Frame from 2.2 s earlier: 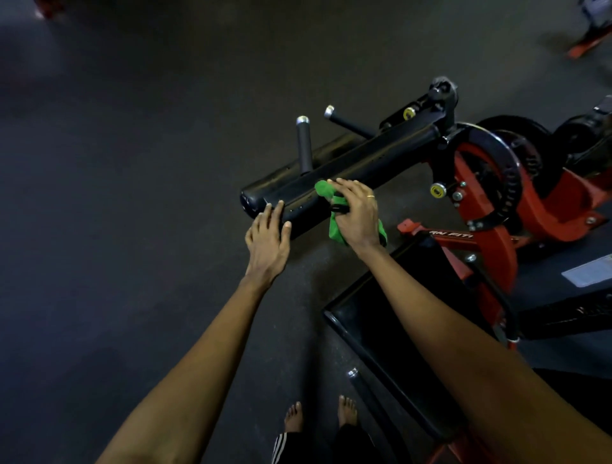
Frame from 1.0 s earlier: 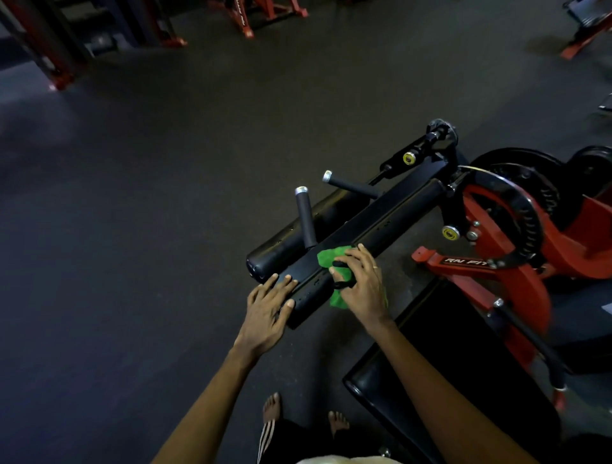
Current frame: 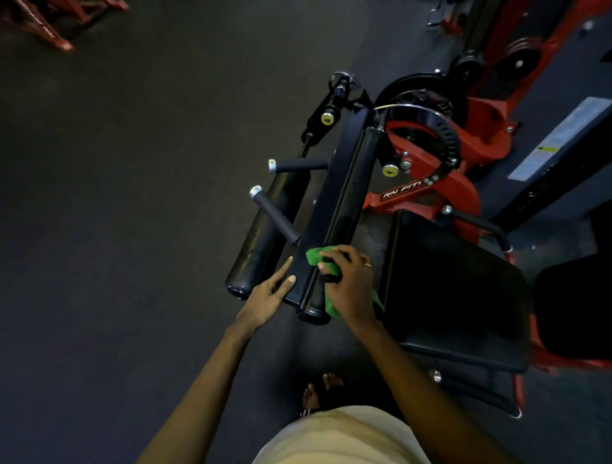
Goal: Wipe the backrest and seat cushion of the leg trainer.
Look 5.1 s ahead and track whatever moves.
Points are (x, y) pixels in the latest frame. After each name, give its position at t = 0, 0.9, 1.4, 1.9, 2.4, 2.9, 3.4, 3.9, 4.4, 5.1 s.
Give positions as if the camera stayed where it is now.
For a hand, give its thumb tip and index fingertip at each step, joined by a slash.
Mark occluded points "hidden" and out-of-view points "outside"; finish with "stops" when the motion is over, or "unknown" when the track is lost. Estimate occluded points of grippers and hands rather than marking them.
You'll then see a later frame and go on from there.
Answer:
green cleaning cloth: (330, 274) (305, 329) (303, 333) (327, 335) (340, 308) (350, 277) (344, 241) (350, 247) (353, 245) (352, 206)
left hand: (297, 277)/(294, 256) (310, 269)/(319, 242) (323, 280)/(328, 243) (326, 280)/(329, 244) (328, 279)/(330, 245) (330, 279)/(326, 246) (329, 277)/(324, 245) (337, 262)/(326, 236) (344, 256)/(328, 234) (351, 243)/(329, 224)
right hand: (325, 265)/(325, 255) (341, 320)/(347, 317) (335, 314)/(331, 308) (339, 300)/(336, 297) (344, 286)/(348, 287) (349, 257)/(348, 253) (344, 253)/(345, 229) (351, 238)/(358, 227) (359, 219)/(359, 220) (359, 221)/(348, 196)

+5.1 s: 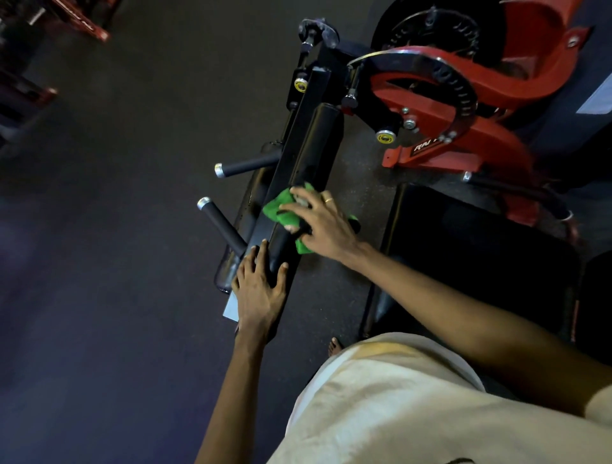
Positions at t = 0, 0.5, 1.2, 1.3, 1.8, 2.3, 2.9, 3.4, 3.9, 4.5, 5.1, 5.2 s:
green cleaning cloth: (293, 215) (318, 225) (310, 166) (319, 146) (325, 133) (330, 128) (342, 152) (332, 196) (320, 224) (310, 252) (287, 295) (285, 298)
left hand: (283, 263)/(263, 241) (292, 232)/(273, 214) (303, 212)/(278, 196) (302, 211)/(278, 196) (307, 203)/(284, 179) (315, 182)/(292, 158) (321, 173)/(295, 145) (320, 172)/(296, 143) (304, 211)/(281, 184) (278, 273)/(261, 244) (256, 290)/(257, 258) (252, 287)/(257, 258)
right hand: (304, 231)/(286, 205) (316, 208)/(323, 199) (315, 171)/(304, 147) (319, 155)/(312, 133) (328, 146)/(323, 120) (325, 127)/(328, 110) (342, 120)/(336, 133) (334, 164)/(322, 175) (319, 197)/(315, 196) (307, 232)/(312, 224) (284, 275)/(291, 261) (282, 277)/(290, 264)

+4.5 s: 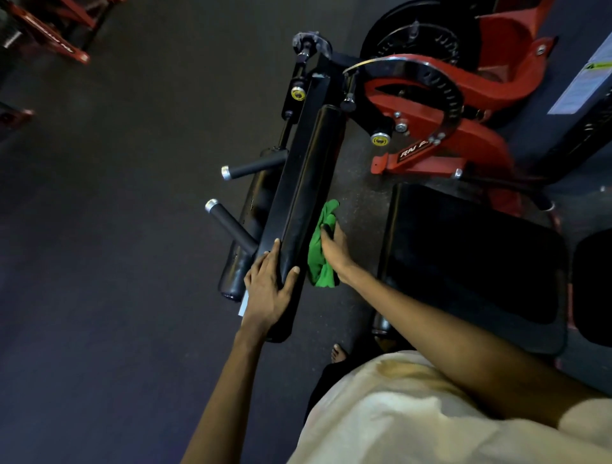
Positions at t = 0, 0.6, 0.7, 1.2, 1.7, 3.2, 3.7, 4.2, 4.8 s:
green cleaning cloth: (321, 247) (304, 290) (301, 292) (282, 297) (277, 295) (225, 280) (229, 259) (232, 263) (241, 227)
left hand: (295, 266)/(276, 240) (274, 284)/(272, 253) (270, 282)/(271, 253) (261, 282)/(271, 257) (243, 261)/(255, 240) (221, 236)/(247, 230) (232, 208)/(241, 209) (249, 194)/(268, 193) (262, 166)/(282, 164)
right hand: (318, 227)/(320, 221) (300, 269)/(305, 256) (298, 271)/(304, 259) (275, 289)/(301, 277) (270, 306)/(291, 284) (215, 277)/(231, 283) (215, 255)/(234, 262) (218, 250)/(236, 266) (231, 216)/(243, 234)

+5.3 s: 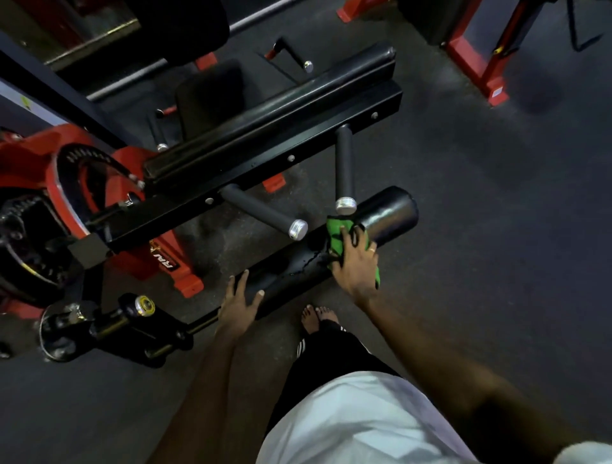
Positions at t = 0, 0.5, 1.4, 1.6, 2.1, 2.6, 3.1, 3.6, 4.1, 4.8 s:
green cleaning cloth: (340, 240) (305, 259) (289, 269) (260, 287) (269, 289) (290, 272) (313, 263) (314, 260) (350, 243) (386, 205)
left hand: (261, 292)/(245, 272) (251, 295)/(240, 274) (225, 293)/(230, 277) (217, 288)/(230, 278) (226, 283)/(240, 276) (240, 288)/(243, 274) (265, 303)/(251, 268) (259, 280)/(252, 266) (256, 271)/(252, 264) (254, 267)/(255, 265)
right hand: (335, 266)/(344, 232) (302, 280)/(307, 251) (285, 285)/(293, 257) (257, 309)/(261, 278) (267, 308)/(273, 276) (289, 294)/(297, 262) (314, 284)/(318, 249) (321, 276)/(325, 244) (349, 263)/(353, 230) (378, 220)/(394, 196)

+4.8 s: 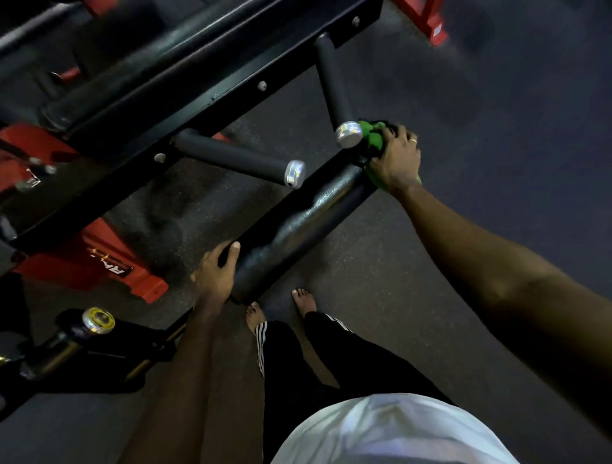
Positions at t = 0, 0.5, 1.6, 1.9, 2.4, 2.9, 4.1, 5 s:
green cleaning cloth: (373, 144) (374, 149) (229, 274) (270, 247) (319, 203) (371, 161) (378, 158) (345, 180)
black cylindrical roller pad: (308, 212) (308, 212) (306, 214) (309, 217) (306, 213) (316, 205) (320, 206) (322, 206)
left hand: (234, 243)/(233, 242) (233, 244)/(231, 242) (184, 261)/(211, 258) (210, 257)/(222, 254) (226, 246)/(225, 245) (291, 265)/(252, 223) (276, 254)/(253, 219) (240, 250)/(231, 242)
right hand: (368, 163)/(381, 133) (361, 170)/(378, 137) (244, 296)/(229, 261) (290, 269)/(275, 236) (324, 222)/(326, 191) (365, 181)/(378, 150) (373, 184)/(384, 152) (348, 195)/(356, 162)

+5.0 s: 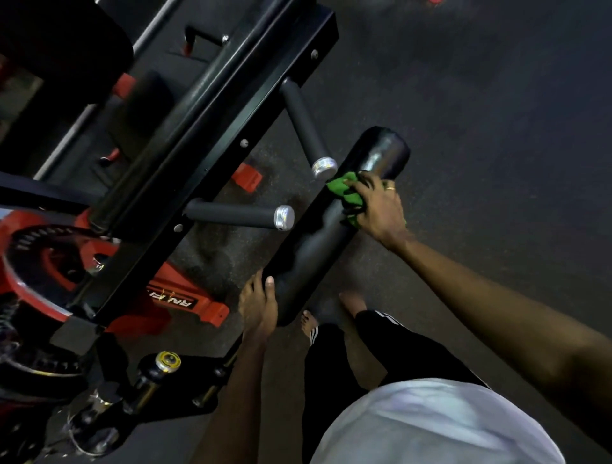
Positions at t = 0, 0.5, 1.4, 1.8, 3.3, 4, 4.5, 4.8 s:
green cleaning cloth: (348, 194) (309, 250) (276, 307) (323, 232) (368, 178) (276, 294) (347, 198) (369, 174)
black cylindrical roller pad: (330, 225) (330, 226) (321, 230) (324, 229) (323, 231) (321, 231) (322, 235) (328, 231)
left hand: (267, 280)/(260, 272) (251, 268)/(266, 274) (231, 282)/(258, 283) (294, 282)/(260, 270) (272, 288)/(258, 278) (242, 290)/(259, 284) (283, 288)/(258, 274) (280, 284)/(259, 273)
right hand: (355, 207)/(356, 174) (314, 275)/(307, 242) (296, 322)/(274, 292) (331, 251)/(325, 216) (377, 192)/(374, 162) (290, 311)/(270, 281) (354, 213)/(348, 182) (367, 191)/(369, 160)

